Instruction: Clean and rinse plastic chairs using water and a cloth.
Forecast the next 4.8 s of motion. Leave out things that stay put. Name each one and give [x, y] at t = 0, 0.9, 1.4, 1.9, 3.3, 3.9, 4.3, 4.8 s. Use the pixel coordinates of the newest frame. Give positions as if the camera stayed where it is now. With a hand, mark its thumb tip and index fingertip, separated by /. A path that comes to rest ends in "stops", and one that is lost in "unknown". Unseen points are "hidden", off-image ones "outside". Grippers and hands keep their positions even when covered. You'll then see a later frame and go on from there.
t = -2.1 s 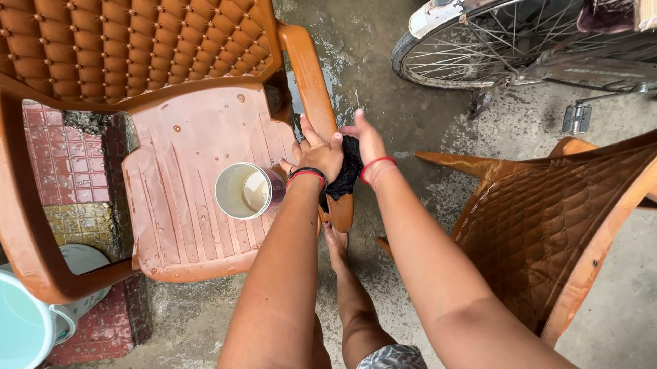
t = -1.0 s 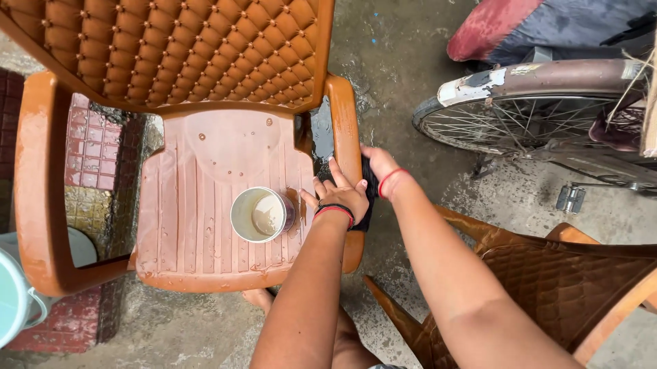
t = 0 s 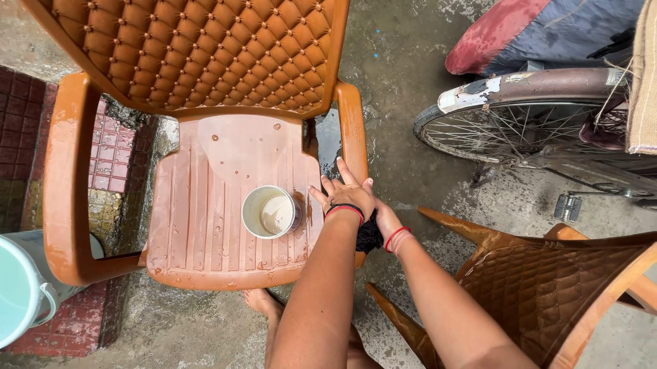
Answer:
black cloth: [369, 235] [367, 243] [372, 250] [379, 248] outside outside stops
white tub with pink and purple label: [272, 211] [272, 211] [272, 211] [272, 211] outside outside outside outside
left hand: [368, 182]/[335, 159] [370, 183]/[335, 159] [373, 181]/[337, 157] [370, 187]/[338, 162] outside outside outside outside
right hand: [371, 192]/[353, 199] [377, 204]/[363, 204] [377, 195]/[360, 200] [398, 200]/[393, 216] outside outside outside outside

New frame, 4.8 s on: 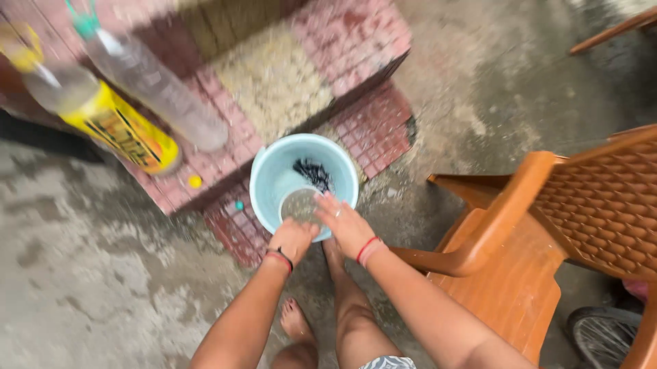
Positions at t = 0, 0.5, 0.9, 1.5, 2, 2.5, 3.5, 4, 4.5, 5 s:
white tub with pink and purple label: [302, 208] [509, 350] outside outside outside [617, 278] outside outside outside outside
left hand: [307, 235]/[310, 232] [452, 339]/[452, 333] outside outside outside [561, 205]/[549, 209] outside [600, 365]/outside [634, 324]/[615, 314] [598, 310]/[573, 305]
right hand: [333, 231]/[317, 212] outside/[490, 361] outside outside outside outside outside outside outside outside

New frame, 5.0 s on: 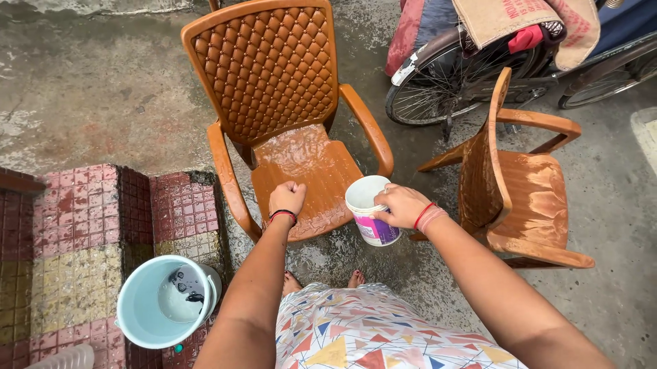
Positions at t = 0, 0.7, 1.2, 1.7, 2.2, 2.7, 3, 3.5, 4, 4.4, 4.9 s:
white tub with pink and purple label: [373, 210] [325, 200] [289, 173] [301, 159] [350, 151] [367, 146] [358, 151] [325, 162] [323, 178] [329, 194] [329, 194]
brown plastic armchair: [291, 136] [291, 136] [279, 133] [286, 130] [301, 129] [302, 131] [290, 132] [286, 150] [289, 164] stops
left hand: [302, 186]/[296, 199] [264, 194]/[258, 203] [235, 187]/[218, 192] [240, 181]/[235, 194] [256, 153]/[247, 168] [261, 149]/[242, 165] [238, 165]/[227, 178] [226, 203]/[212, 205] [272, 182]/[268, 159] [281, 180]/[273, 159] [287, 171]/[274, 153]
right hand: [375, 217]/[380, 209] [331, 214]/[338, 205] [296, 190]/[303, 185] [309, 174]/[314, 169] [354, 165]/[359, 161] [368, 158]/[371, 154] [362, 162]/[364, 157] [330, 176]/[335, 173] [336, 188]/[335, 186] [332, 175]/[344, 150] [328, 183]/[340, 150]

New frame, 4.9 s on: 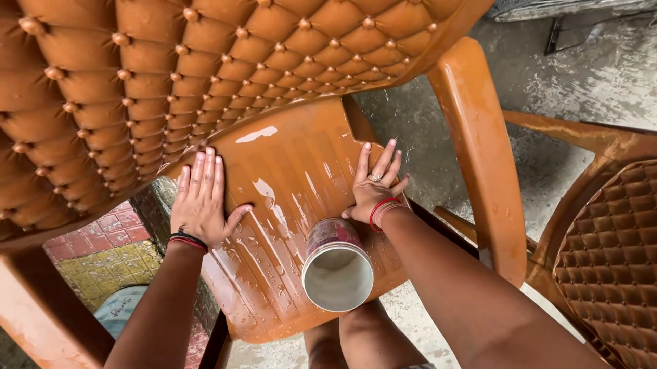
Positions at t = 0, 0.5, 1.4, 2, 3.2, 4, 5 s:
white tub with pink and purple label: [337, 266] [337, 266] [337, 266] [337, 266] outside outside outside
left hand: [248, 202]/[213, 155] [358, 164]/[373, 109] [269, 195]/[236, 161] [298, 234]/[270, 184] [245, 265]/[267, 265] outside outside
right hand: [342, 215]/[371, 140] [345, 218]/[374, 145] [350, 222]/[378, 148] [343, 229]/[369, 152] outside outside outside

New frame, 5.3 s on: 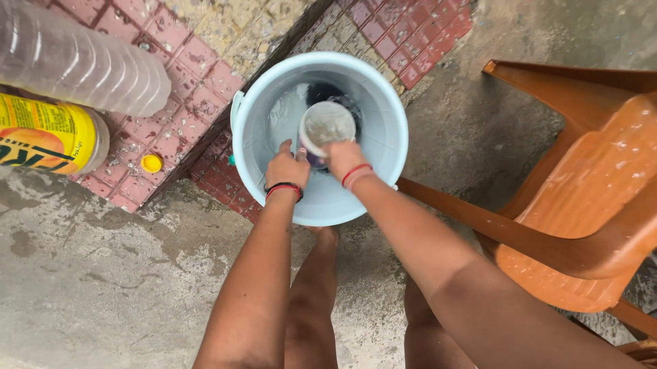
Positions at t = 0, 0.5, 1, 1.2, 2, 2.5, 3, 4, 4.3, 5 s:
white tub with pink and purple label: [327, 133] [411, 224] outside outside outside outside outside outside outside outside
brown plastic armchair: [601, 169] [601, 169] [601, 169] [601, 169] outside outside outside outside outside outside
left hand: [302, 149]/[286, 140] [408, 219]/[406, 199] outside outside unknown
right hand: [321, 155]/[323, 148] [487, 326]/[468, 325] outside outside unknown

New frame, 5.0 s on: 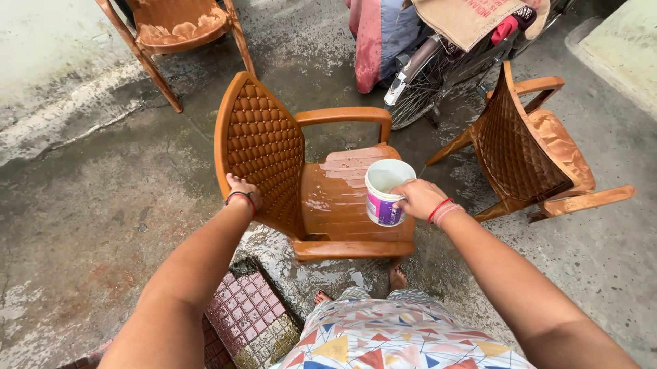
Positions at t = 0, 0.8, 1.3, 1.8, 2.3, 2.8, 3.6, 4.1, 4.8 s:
white tub with pink and purple label: [389, 192] [449, 153] [447, 148] [442, 147] [435, 144] [430, 148] [446, 158] [392, 127] [374, 134]
brown plastic armchair: [305, 195] [356, 144] [371, 144] [372, 147] [361, 138] [357, 143] [352, 141] [339, 149] [323, 161]
left hand: [235, 205]/[245, 193] [282, 131]/[284, 120] [308, 123]/[311, 116] [326, 94]/[322, 96] [321, 68]/[290, 81] [308, 70]/[295, 89] [298, 61]/[291, 78] [287, 67]/[280, 79] [274, 78]/[271, 92]
right hand: [401, 205]/[392, 197] [460, 163]/[451, 153] [458, 158]/[449, 149] [457, 156]/[443, 149] [446, 155]/[434, 146] [424, 141]/[414, 132] [438, 144]/[428, 138] [406, 133]/[400, 126] [374, 126]/[366, 115]

